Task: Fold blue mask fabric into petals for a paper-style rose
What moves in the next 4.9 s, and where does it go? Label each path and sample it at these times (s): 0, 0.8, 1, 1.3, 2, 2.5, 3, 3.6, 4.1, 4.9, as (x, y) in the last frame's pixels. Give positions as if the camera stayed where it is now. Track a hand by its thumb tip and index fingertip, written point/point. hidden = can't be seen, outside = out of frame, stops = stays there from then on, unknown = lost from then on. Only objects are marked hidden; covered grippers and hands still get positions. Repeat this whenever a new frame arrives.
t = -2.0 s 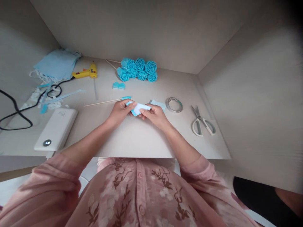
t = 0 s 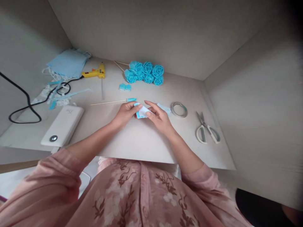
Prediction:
blue and white mask fabric square: (143, 112) (147, 111) (146, 113) (145, 109) (148, 105) (143, 107) (140, 106) (141, 106) stops
left hand: (144, 105)/(140, 111) (144, 110)/(147, 105) (146, 110)/(146, 108) (143, 106)/(140, 107) (137, 98)/(136, 105) (138, 97)/(144, 103) (140, 106)/(140, 103) (139, 105)/(139, 101) (141, 105)/(142, 104) (145, 108)/(141, 107)
right hand: (145, 113)/(144, 102) (152, 104)/(147, 104) (151, 105)/(145, 105) (154, 104)/(146, 107) (154, 104)/(152, 109) (148, 112)/(143, 109) (148, 112)/(144, 109) (153, 112)/(146, 103) (147, 111)/(147, 111) (148, 109)/(150, 110)

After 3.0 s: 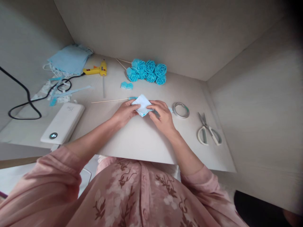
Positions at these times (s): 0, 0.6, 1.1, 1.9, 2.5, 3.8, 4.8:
blue and white mask fabric square: (142, 105) (143, 105) (143, 105) (145, 106) (147, 109) (145, 104) (146, 106)
left hand: (142, 105)/(142, 102) (141, 105)/(141, 100) (143, 104)/(144, 103) (147, 107)/(143, 106) (149, 110)/(147, 105) (146, 105)/(140, 109) (144, 103)/(140, 108)
right hand: (149, 112)/(146, 108) (155, 111)/(148, 103) (149, 111)/(149, 111) (150, 109)/(151, 110) (149, 111)/(151, 99) (149, 109)/(149, 100) (148, 112)/(146, 108)

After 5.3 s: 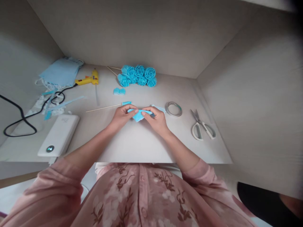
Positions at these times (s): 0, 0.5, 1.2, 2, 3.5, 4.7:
left hand: (139, 111)/(137, 111) (140, 111)/(136, 113) (137, 107)/(137, 109) (135, 106)/(134, 110) (140, 110)/(135, 116) (137, 107)/(134, 115)
right hand: (142, 112)/(141, 112) (141, 113)/(142, 116) (142, 112)/(141, 115) (147, 108)/(145, 102) (139, 116)/(138, 107) (139, 116)/(138, 107)

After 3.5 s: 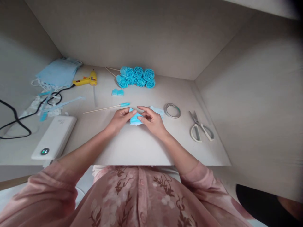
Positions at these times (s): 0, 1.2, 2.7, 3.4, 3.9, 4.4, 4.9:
blue and white mask fabric square: (136, 119) (134, 117) (134, 119) (136, 119) (134, 117) (132, 113) (132, 110)
left hand: (139, 112)/(134, 118) (136, 109)/(133, 116) (135, 108)/(135, 116) (140, 115)/(139, 118) (134, 107)/(133, 113) (130, 103)/(130, 109) (122, 97)/(131, 108)

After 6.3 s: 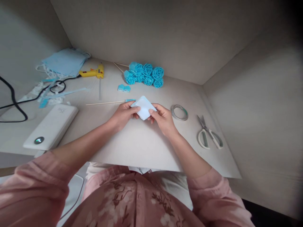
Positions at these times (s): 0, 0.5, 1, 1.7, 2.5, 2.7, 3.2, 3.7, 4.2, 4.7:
blue and white mask fabric square: (144, 108) (145, 115) (144, 109) (144, 115) (147, 114) (147, 114) (146, 108) (144, 113) (144, 114) (141, 110)
left hand: (143, 108)/(142, 108) (146, 112)/(146, 102) (141, 108)/(141, 104) (140, 110)/(141, 110) (148, 112)/(148, 102) (148, 117)/(148, 103) (145, 110)/(141, 107) (145, 115)/(143, 106) (145, 117)/(145, 102) (142, 110)/(141, 101)
right hand: (148, 109)/(146, 108) (147, 111)/(147, 109) (149, 109)/(151, 108) (150, 108)/(144, 104) (151, 106)/(147, 100) (152, 105)/(147, 100) (147, 112)/(145, 107) (143, 114)/(143, 105) (149, 109)/(148, 109) (153, 106)/(149, 99)

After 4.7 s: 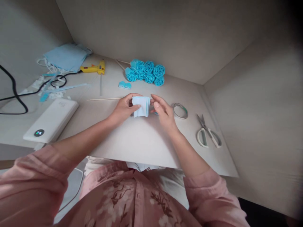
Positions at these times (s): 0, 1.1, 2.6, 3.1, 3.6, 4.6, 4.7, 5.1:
left hand: (142, 107)/(142, 98) (144, 106)/(142, 104) (145, 106)/(143, 102) (138, 104)/(137, 103) (139, 104)/(140, 102) (144, 106)/(142, 97) (144, 106)/(143, 96) (145, 107)/(144, 94)
right hand: (154, 102)/(150, 96) (146, 110)/(146, 110) (149, 105)/(149, 108) (151, 107)/(146, 106) (144, 110)/(143, 101) (144, 112)/(143, 99) stops

